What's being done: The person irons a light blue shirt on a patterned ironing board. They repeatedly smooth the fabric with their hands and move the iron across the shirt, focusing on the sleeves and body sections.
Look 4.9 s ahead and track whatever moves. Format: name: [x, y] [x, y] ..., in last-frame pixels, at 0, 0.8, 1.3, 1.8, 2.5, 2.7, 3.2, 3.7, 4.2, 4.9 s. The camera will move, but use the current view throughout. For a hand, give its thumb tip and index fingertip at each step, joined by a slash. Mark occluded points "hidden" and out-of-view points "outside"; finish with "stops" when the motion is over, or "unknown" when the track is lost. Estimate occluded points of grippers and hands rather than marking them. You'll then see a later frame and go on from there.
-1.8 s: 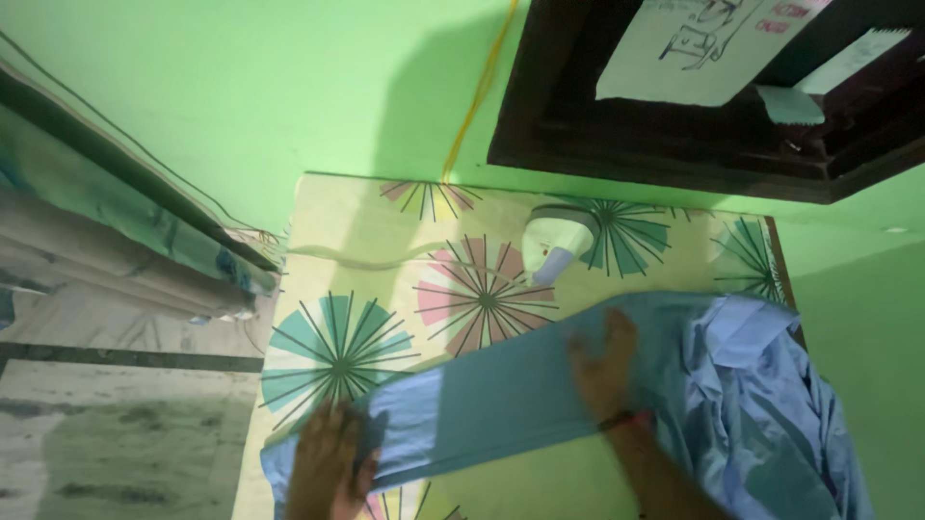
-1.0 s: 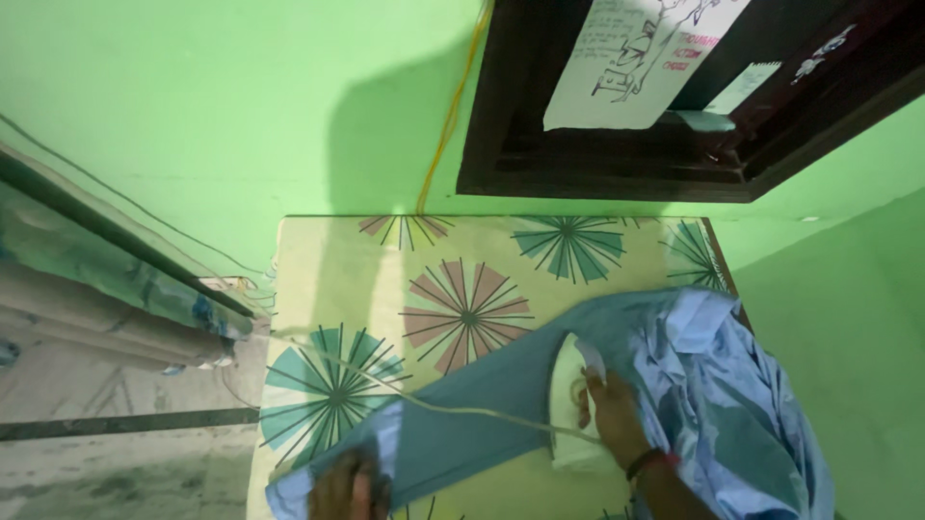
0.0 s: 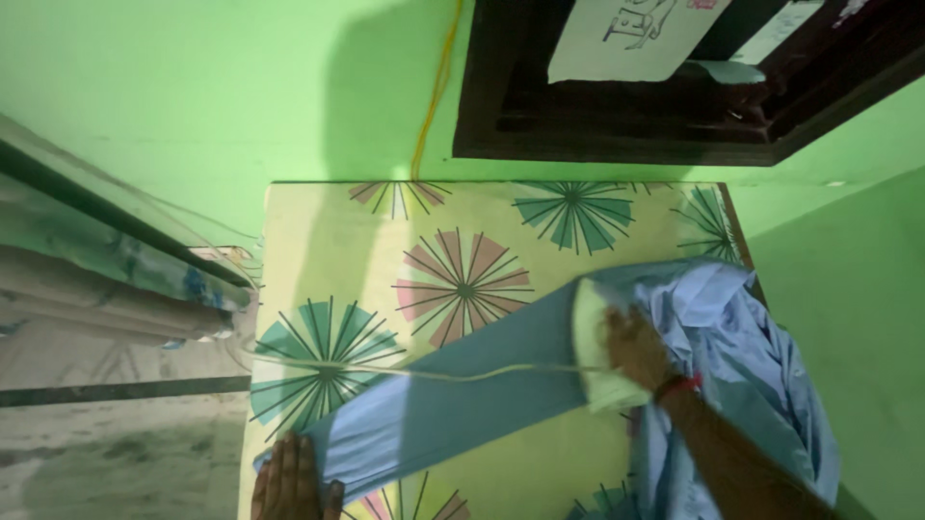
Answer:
white and lavender electric iron: [607, 347] [507, 389] [387, 443] [369, 431] [575, 357] [585, 350] [587, 323] [531, 377] [502, 374] [530, 369]
left hand: [334, 480]/[301, 439] [337, 466]/[300, 425] [294, 480]/[269, 436] [333, 473]/[329, 442] [483, 451]/[475, 401] [495, 411]/[484, 359] [502, 360]/[505, 329] [440, 408]/[452, 379] [404, 438]/[380, 391] [397, 438]/[372, 392]
right hand: [606, 335]/[608, 318] [511, 376]/[505, 355] [393, 411]/[398, 401] [361, 400]/[382, 398] [584, 319]/[590, 326] [591, 311]/[594, 319] [592, 286]/[594, 296] [533, 362]/[539, 359] [518, 351]/[526, 346] [543, 340]/[551, 331]

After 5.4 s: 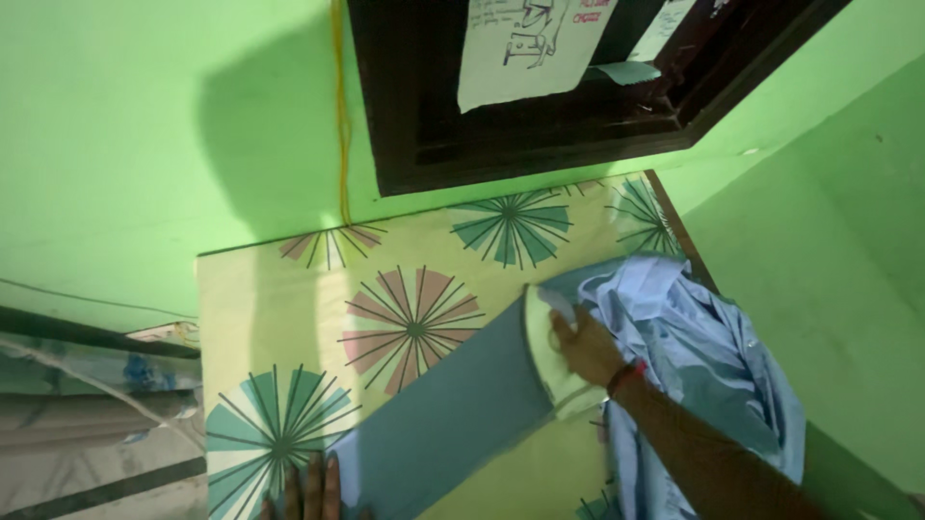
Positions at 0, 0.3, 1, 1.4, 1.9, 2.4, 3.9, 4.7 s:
white and lavender electric iron: [558, 350] [495, 384] outside outside outside outside [503, 391] [491, 460]
left hand: [362, 499]/[329, 455] outside/[276, 499] outside outside outside outside [424, 467]/[410, 437] [486, 481]/[460, 426]
right hand: [547, 322]/[556, 313] [490, 348]/[494, 345] outside/[350, 517] [269, 518]/[294, 502] outside/[232, 516] outside/[230, 509] [514, 342]/[514, 332] [486, 423]/[496, 384]

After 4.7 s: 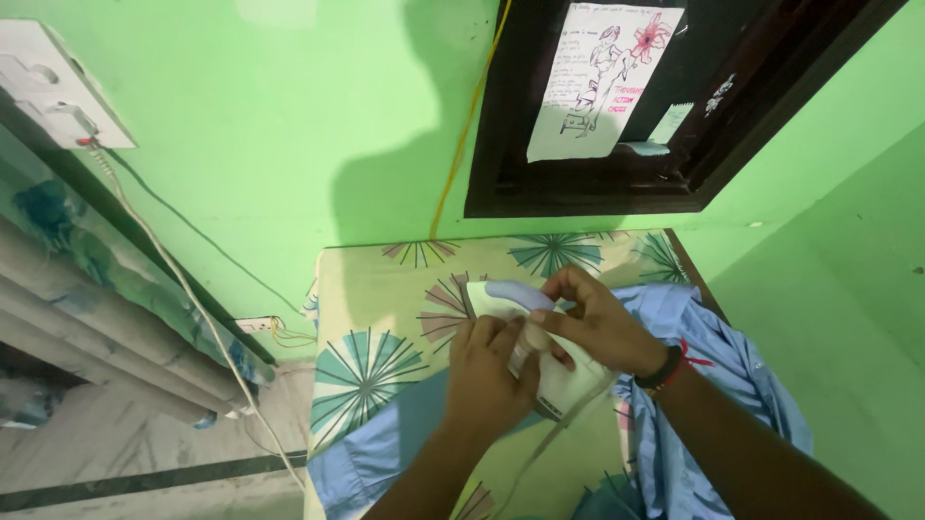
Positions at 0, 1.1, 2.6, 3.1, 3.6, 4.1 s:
white and lavender electric iron: [538, 344] [540, 365] [557, 340] [491, 394] [498, 390] [520, 372]
left hand: [534, 356]/[520, 318] [358, 472]/[325, 439] [466, 409]/[445, 369] [395, 447]/[376, 415] [367, 459]/[341, 428] [346, 470]/[318, 440]
right hand: [537, 316]/[543, 302] [529, 337]/[534, 346] [549, 309]/[550, 316] [485, 377]/[491, 374] [491, 369]/[480, 386] [503, 356]/[514, 360]

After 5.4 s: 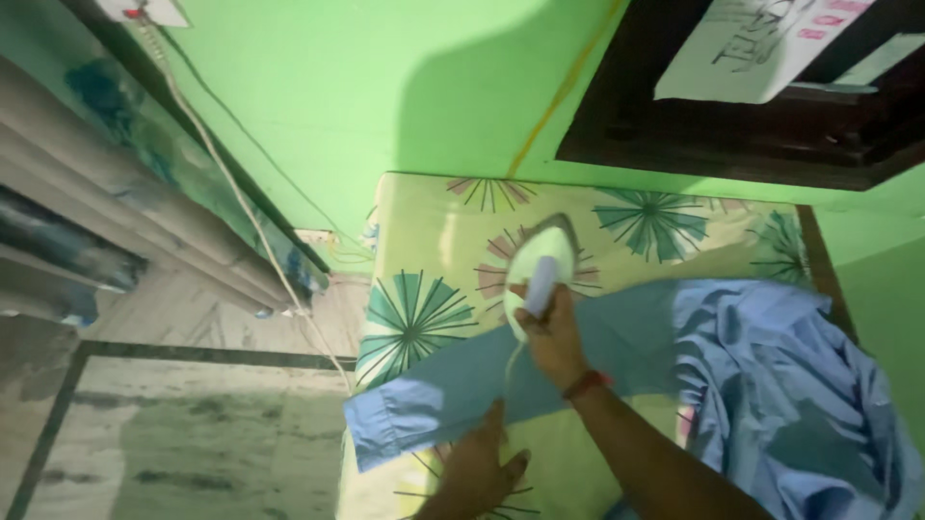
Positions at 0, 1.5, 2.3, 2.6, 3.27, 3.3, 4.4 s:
white and lavender electric iron: [541, 277] [487, 281] stops
light blue shirt: [701, 368] [770, 433] [786, 400] [783, 386] [758, 378] stops
yellow floral-patterned sheet: [499, 296] [499, 296] [534, 262] [552, 256] [623, 270] [626, 270] [599, 246]
left hand: [522, 453]/[493, 402] [644, 394]/[643, 385] [833, 249]/[822, 242] [829, 244]/[819, 237] [840, 253]/[824, 235] [834, 255]/[818, 236] [633, 295]/[626, 255]
right hand: [518, 311]/[532, 289] [916, 475]/outside [848, 463]/[873, 468] [879, 451]/[901, 457] outside outside [860, 212]/[881, 207]

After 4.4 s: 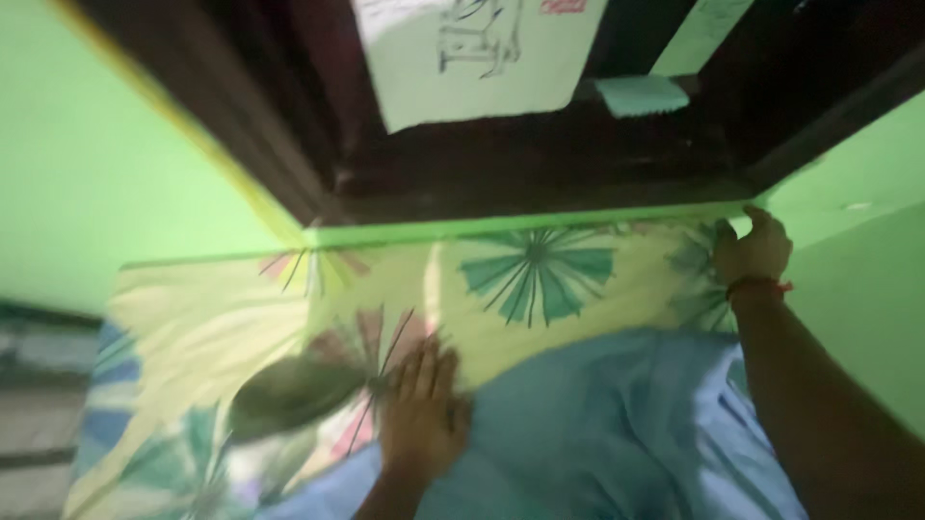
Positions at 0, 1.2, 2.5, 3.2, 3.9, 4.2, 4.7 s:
white and lavender electric iron: [286, 419] [301, 391] outside [567, 486] [552, 449] outside [581, 437]
yellow floral-patterned sheet: [434, 325] [389, 415] stops
left hand: [464, 398]/[447, 348] outside outside outside outside outside outside
right hand: [721, 225]/[743, 213] [249, 415]/[274, 403] outside [560, 446]/[581, 446] [532, 421]/[564, 404] outside [601, 415]/[616, 396]

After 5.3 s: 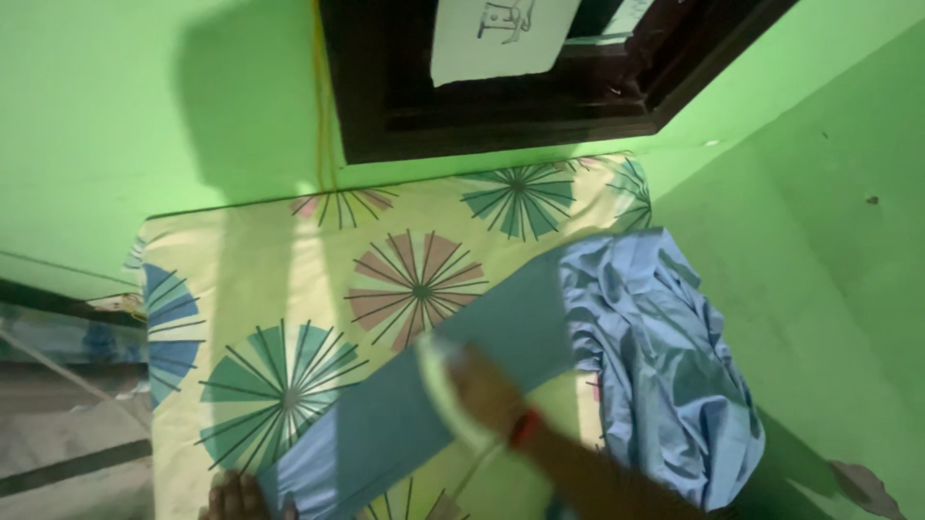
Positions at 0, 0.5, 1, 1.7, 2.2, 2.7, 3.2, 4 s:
white and lavender electric iron: [457, 390] [485, 369] [484, 361] [425, 336] [309, 250] [293, 249] [356, 240] [327, 245]
left hand: [280, 486]/[240, 461] [278, 471]/[246, 448] [306, 457]/[282, 436] [372, 467]/[357, 447] outside outside outside/[13, 513] [318, 516]/[297, 469]
right hand: [448, 364]/[455, 353] [477, 359]/[479, 331] [481, 332]/[482, 320] [435, 297]/[423, 306] [296, 299]/[295, 272] [281, 310]/[285, 281] [348, 290]/[347, 255] [570, 331]/[544, 277]

